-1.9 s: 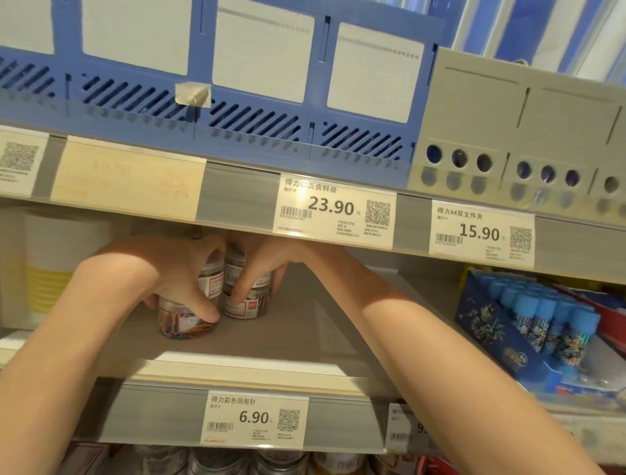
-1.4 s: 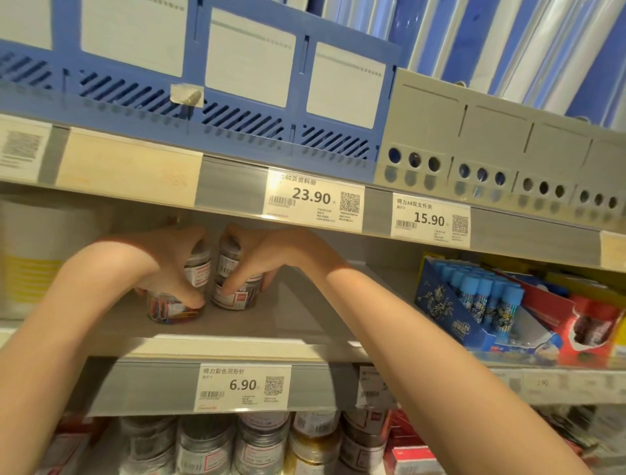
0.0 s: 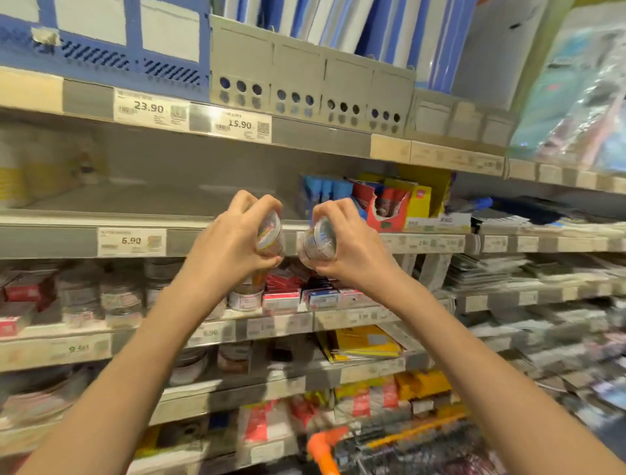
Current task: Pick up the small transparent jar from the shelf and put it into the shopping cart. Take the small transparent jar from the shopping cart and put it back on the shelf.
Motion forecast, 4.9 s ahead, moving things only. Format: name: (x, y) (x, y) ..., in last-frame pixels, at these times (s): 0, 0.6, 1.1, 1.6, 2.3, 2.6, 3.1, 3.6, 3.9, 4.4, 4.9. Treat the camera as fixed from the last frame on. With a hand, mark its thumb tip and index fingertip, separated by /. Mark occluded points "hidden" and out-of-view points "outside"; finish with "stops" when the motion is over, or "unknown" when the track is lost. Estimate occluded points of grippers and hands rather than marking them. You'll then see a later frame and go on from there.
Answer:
stacked clear jars of colored clips: (268, 236) (462, 385) (476, 474) outside outside outside hidden hidden hidden hidden hidden
stacked clear jars with red-white labels: (318, 242) (498, 403) outside outside outside outside hidden hidden hidden hidden hidden
left hand: (284, 259)/(280, 212) (470, 415)/(470, 358) (464, 460)/(486, 458) outside outside outside outside outside outside outside outside
right hand: (307, 259)/(311, 219) (480, 417)/(494, 376) outside outside outside outside outside outside outside outside outside

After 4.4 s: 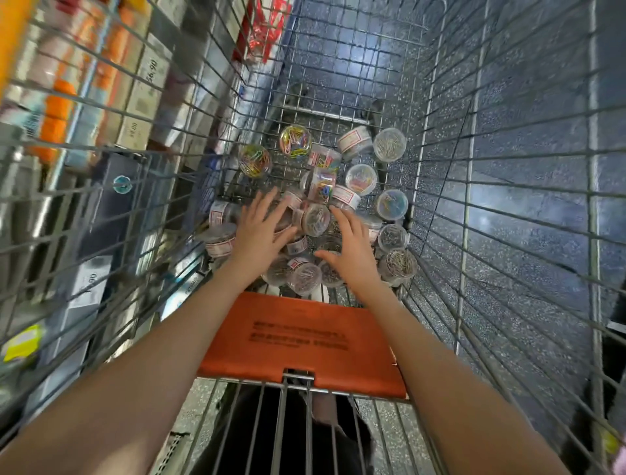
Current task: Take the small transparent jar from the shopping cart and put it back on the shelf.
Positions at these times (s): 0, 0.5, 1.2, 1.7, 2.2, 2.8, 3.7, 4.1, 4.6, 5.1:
clear jar of mixed clips with red-white label: (315, 219) (311, 221) (293, 252) (274, 263) (273, 261) (278, 264) hidden hidden hidden hidden
clear jar of silver pins: hidden (304, 276) (304, 276) (304, 276) (303, 272) (313, 253) (283, 254) (278, 247) (273, 245) (272, 248)
left hand: (295, 225)/(288, 192) (276, 260)/(272, 218) (306, 280)/(294, 225) (296, 282)/(280, 241) (290, 282)/(280, 242) (289, 282)/(294, 227) (303, 276)/(288, 231) (297, 267)/(278, 225) (293, 266)/(274, 226) (296, 271)/(273, 229)
right hand: (316, 248)/(334, 204) (298, 233)/(326, 209) (279, 272)/(291, 231) (294, 285)/(307, 247) (290, 287)/(302, 253) (303, 267)/(309, 236) (289, 258)/(295, 227) (320, 240)/(331, 211) (317, 244)/(323, 214) (318, 250)/(326, 220)

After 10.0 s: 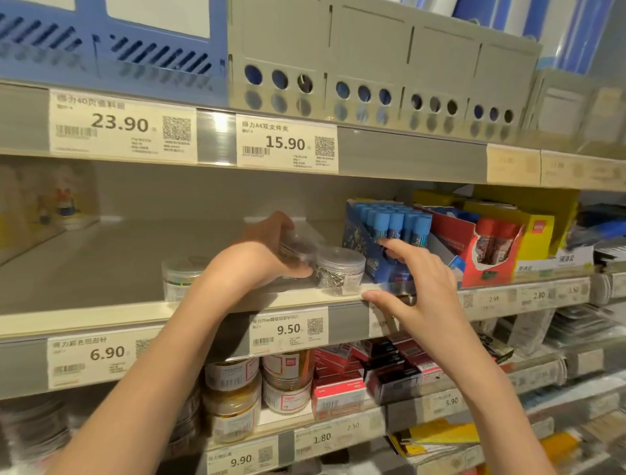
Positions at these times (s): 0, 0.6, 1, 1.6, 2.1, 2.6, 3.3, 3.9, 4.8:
clear jar of mixed clips with red-white label: (186, 281) (186, 281) (186, 281) (186, 281) (186, 281) (186, 281) (186, 281) (219, 277) (25, 282)
clear jar of silver pins: (297, 252) (312, 256) (315, 264) (327, 260) (345, 258) (340, 254) stops
clear jar of silver pins: (339, 270) (339, 270) (367, 273) (366, 274) (366, 277) (362, 275) (355, 269) stops
left hand: (315, 267)/(298, 230) (332, 276)/(326, 236) (326, 268)/(323, 239) (319, 245)/(338, 234) (365, 264)/(366, 244) (328, 267)/(342, 240) (221, 302)/(217, 250) (257, 298)/(226, 240) outside
right hand: (360, 291)/(373, 238) (379, 295)/(389, 257) (370, 296)/(371, 257) (371, 294)/(373, 257) (372, 294)/(376, 255) (374, 296)/(377, 257) (375, 295)/(375, 256) (374, 299)/(373, 253) (13, 320)/(53, 242)

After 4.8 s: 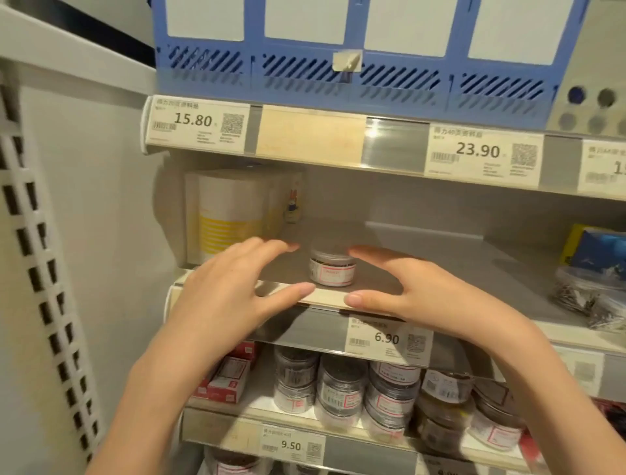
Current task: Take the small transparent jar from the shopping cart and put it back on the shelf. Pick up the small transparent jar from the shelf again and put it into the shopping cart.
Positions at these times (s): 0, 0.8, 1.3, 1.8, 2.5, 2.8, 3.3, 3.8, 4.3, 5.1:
clear jar of mixed clips with red-white label: (332, 266) (273, 259) (270, 257) hidden hidden hidden hidden hidden hidden hidden
left hand: (314, 288)/(302, 246) (271, 295)/(254, 270) (348, 326)/(335, 276) outside outside outside outside outside outside outside
right hand: (347, 296)/(337, 237) (279, 291)/(285, 233) (369, 333)/(374, 266) outside unknown

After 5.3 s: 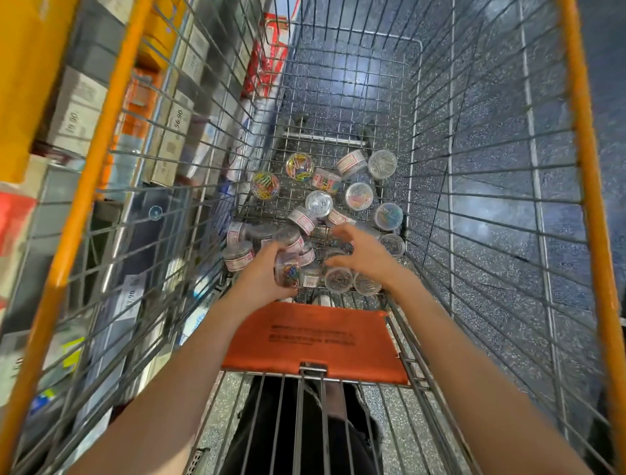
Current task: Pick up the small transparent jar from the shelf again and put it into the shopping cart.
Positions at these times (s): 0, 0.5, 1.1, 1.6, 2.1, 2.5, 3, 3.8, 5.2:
clear jar of multicolored clips: (288, 269) (286, 273) (289, 274) (287, 274) (289, 273) (285, 273) (270, 270) (259, 276) hidden
clear jar with red-white label: (338, 219) (339, 220) (338, 220) (325, 230) (298, 257) (293, 262) (277, 261) (268, 267) (169, 155)
clear jar with red-white label: (302, 219) (302, 219) (302, 219) (302, 219) (302, 219) (302, 219) (302, 219) (303, 214) (350, 167)
left hand: (301, 294)/(288, 249) (297, 294)/(287, 254) (296, 295)/(284, 259) (308, 291)/(291, 250) (306, 288)/(290, 241) (303, 289)/(290, 250) (296, 272)/(275, 249) (287, 280)/(271, 257) (241, 250)/(140, 33)
right hand: (324, 262)/(330, 231) (337, 239)/(345, 209) (339, 232)/(346, 212) (320, 245)/(327, 222) (295, 275)/(299, 250) (293, 277)/(288, 253) (313, 244)/(306, 218) (314, 230)/(292, 207) (332, 237)/(335, 26)

